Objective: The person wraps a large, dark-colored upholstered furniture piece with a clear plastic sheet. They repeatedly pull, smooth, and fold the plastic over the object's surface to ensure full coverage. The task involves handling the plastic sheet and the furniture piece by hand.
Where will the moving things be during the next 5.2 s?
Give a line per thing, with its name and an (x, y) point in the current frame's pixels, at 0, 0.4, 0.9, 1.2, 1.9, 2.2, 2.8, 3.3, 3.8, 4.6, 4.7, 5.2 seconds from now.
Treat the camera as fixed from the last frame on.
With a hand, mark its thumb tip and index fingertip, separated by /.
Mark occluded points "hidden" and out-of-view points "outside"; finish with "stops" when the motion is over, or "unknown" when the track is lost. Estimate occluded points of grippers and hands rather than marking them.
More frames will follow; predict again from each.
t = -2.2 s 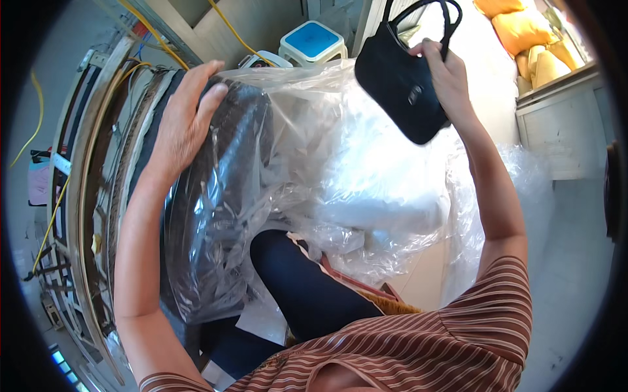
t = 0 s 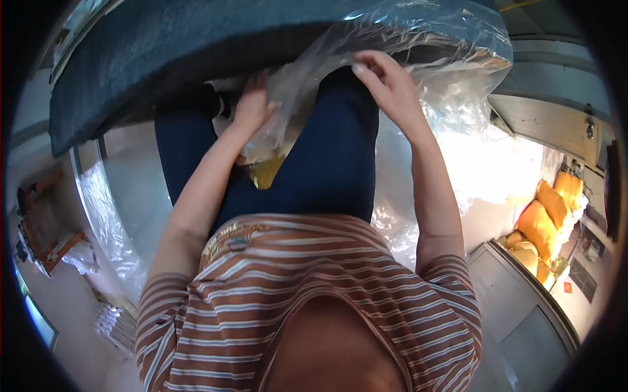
clear plastic sheet: (383, 54) (311, 80) (273, 83) (260, 93) (311, 89) (300, 64) (270, 40) (190, 58) (144, 69) (181, 83) (240, 95) (287, 72)
left hand: (275, 95)/(269, 78) (215, 66)/(221, 85) unknown
right hand: (367, 72)/(365, 66) (313, 107)/(315, 103) (257, 127)/(260, 103) (254, 139)/(257, 142) (303, 172)/(275, 139) (372, 47)/(374, 40) outside outside (81, 48)/(87, 47) unknown

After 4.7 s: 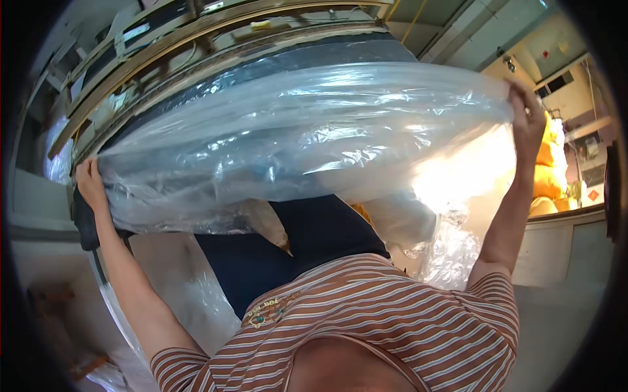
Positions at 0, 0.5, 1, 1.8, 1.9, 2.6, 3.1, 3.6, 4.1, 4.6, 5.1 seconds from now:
clear plastic sheet: (299, 142) (293, 150) (323, 115) (278, 161) (277, 166) (289, 163) (284, 149) (276, 149) (261, 127) (229, 143) (237, 136)
left hand: (93, 159)/(91, 158) (73, 213)/(69, 213) (72, 213)/(68, 213) (70, 218)/(68, 218) (70, 221)/(68, 221) (70, 216)/(67, 217) (68, 220)/(64, 220) (57, 257)/(55, 257) (47, 270)/(47, 265) (78, 165)/(77, 165) (78, 158)/(77, 166)
right hand: (518, 91)/(512, 78) (407, 95)/(406, 82) (489, 24)/(484, 20) (408, 113)/(399, 111) (408, 124)/(402, 121) (431, 128)/(426, 134) (368, 53)/(376, 55) (352, 55)/(358, 57) (380, 4)/(375, 2) (377, 26)/(376, 25) (370, 20)/(375, 22)

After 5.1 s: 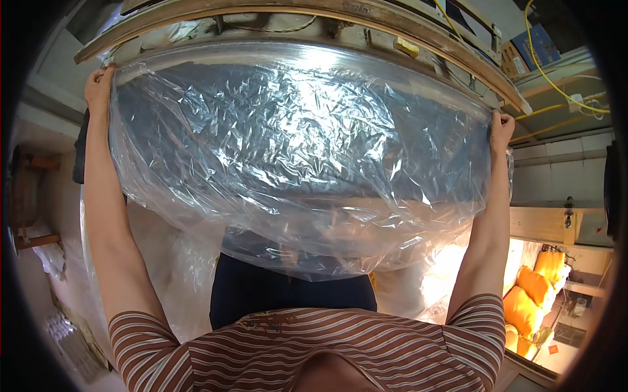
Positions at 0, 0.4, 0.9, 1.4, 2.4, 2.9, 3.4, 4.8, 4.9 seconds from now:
clear plastic sheet: (304, 157) (274, 153) (251, 195) (295, 197) (350, 203) (322, 181) (300, 160) (328, 182) (374, 207)
left hand: (111, 64)/(108, 72) (106, 84)/(105, 90) unknown
right hand: (497, 111)/(498, 115) (494, 113)/(496, 121) (531, 134)/(528, 131) (552, 149)/(551, 145) (497, 147)/(495, 143) (516, 136)/(513, 135) (499, 119)/(499, 119) (485, 156)/(483, 162) (493, 170)/(490, 176)

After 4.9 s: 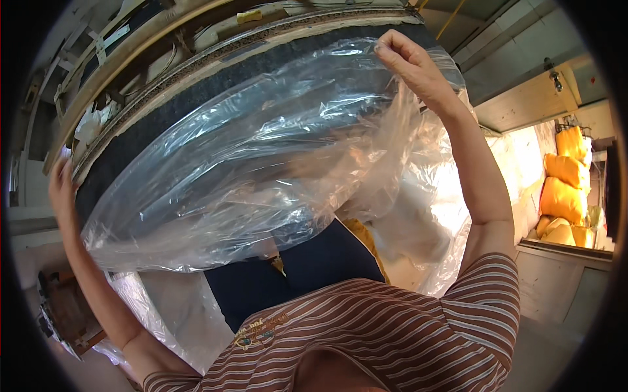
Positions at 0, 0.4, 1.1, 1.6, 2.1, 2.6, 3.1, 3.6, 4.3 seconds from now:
clear plastic sheet: (270, 162) (301, 173) (318, 156) (287, 145) (203, 177) (174, 187) (204, 216) (268, 173) (266, 170)
left hand: (64, 174)/(62, 166) (271, 93)/(270, 97) (70, 264)/(74, 263) (72, 256)/(79, 259) (68, 220)/(70, 220) (67, 211)/(69, 211) (67, 213)/(69, 210) (70, 235)/(70, 234) (69, 241)/(68, 240)
right hand: (376, 50)/(383, 57) (406, 81)/(409, 78) (486, 16)/(489, 12) (406, 33)/(411, 27) (283, 20)/(279, 10) (94, 219)/(88, 214) (539, 169)/(540, 150) (433, 109)/(434, 108) (340, 55)/(339, 39)

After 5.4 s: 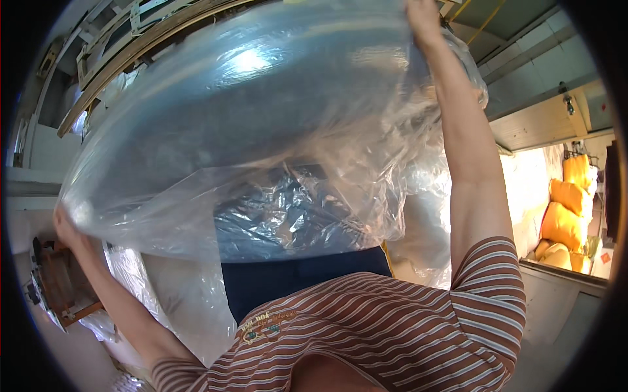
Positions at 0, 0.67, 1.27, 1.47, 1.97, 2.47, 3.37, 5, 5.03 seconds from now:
clear plastic sheet: (275, 137) (272, 123) (273, 114) (270, 125) (274, 163) (355, 139) (333, 148) (161, 175) (168, 176)
left hand: (60, 214)/(62, 207) (78, 149)/(77, 154) (81, 150)/(83, 150) (44, 199)/(46, 194) (74, 280)/(70, 278) (334, 52)/(339, 36) (68, 208)/(66, 211) (86, 142)/(88, 142) (87, 141)/(89, 142)
right hand: outside (392, 12)/(403, 12) (406, 5)/(414, 12) (388, 29)/(390, 35) (337, 65)/(334, 60) (360, 81)/(354, 56) (453, 62)/(457, 52) (180, 212)/(192, 205) (217, 197)/(228, 194)

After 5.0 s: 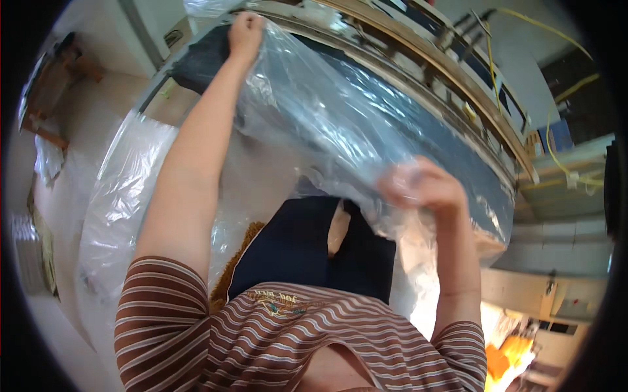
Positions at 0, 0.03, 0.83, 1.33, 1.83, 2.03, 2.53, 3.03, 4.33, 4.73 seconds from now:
clear plastic sheet: (343, 127) (356, 137) (444, 215) (414, 207) (393, 208) (396, 200) (402, 189) (380, 158) (399, 171) (401, 196)
left hand: (268, 17)/(265, 19) (269, 18)/(266, 19) (207, 22)/(199, 20) (171, 39)/(165, 36) (131, 40)/(129, 42) (105, 52)/(107, 52) (107, 61)/(111, 56) (254, 16)/(251, 17) (165, 29)/(166, 29) (351, 85)/(351, 75)
right hand: (397, 185)/(396, 186) (443, 206)/(440, 208) (551, 258)/(557, 263) (513, 212)/(519, 212) (483, 204)/(490, 188) (481, 198)/(487, 183) (517, 175)/(515, 170) (517, 186)/(517, 187) (505, 208)/(513, 204) (495, 213)/(505, 212)

